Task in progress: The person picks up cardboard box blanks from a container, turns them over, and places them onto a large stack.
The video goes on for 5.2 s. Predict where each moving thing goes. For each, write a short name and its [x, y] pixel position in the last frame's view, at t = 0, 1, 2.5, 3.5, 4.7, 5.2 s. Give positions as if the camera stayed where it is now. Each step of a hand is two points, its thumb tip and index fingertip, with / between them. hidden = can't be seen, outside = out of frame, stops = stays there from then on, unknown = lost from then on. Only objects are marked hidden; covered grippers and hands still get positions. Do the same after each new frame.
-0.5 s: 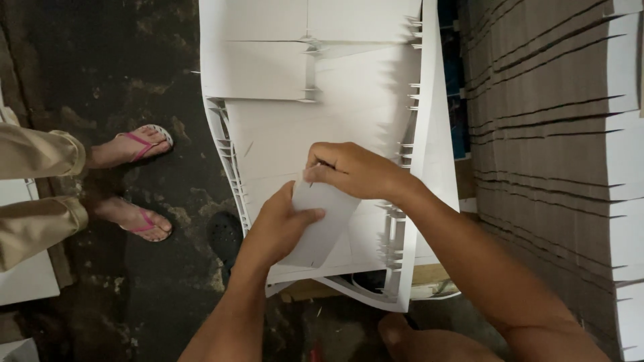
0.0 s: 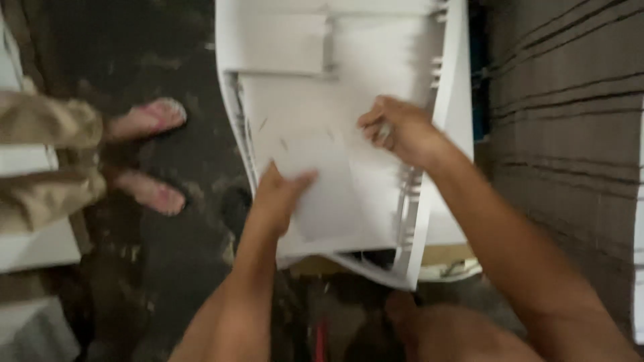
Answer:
bundle of white cardboard box blanks: [317, 188] [290, 198] [354, 123] [373, 124] outside outside
small cardboard scraps: [384, 132] [625, 338] hidden hidden hidden hidden
left hand: [309, 169]/[296, 158] [287, 210]/[297, 201] [327, 136]/[320, 124] [344, 139]/[338, 124] [372, 191]/[319, 150] [372, 192]/[321, 151]
right hand: [374, 99]/[373, 114] outside/[640, 319] [390, 124]/[391, 108] [411, 142]/[402, 122] outside outside

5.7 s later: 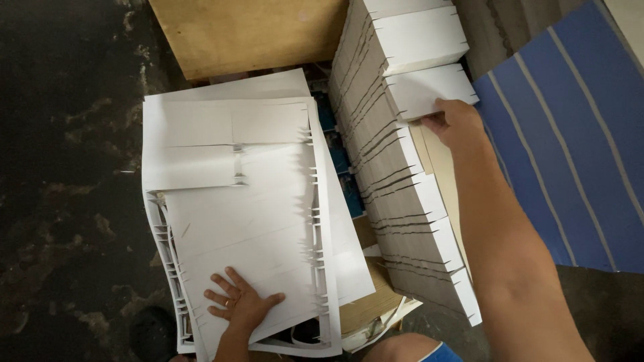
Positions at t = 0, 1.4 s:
right hand: [440, 99]/[437, 104] [459, 107]/[457, 111]

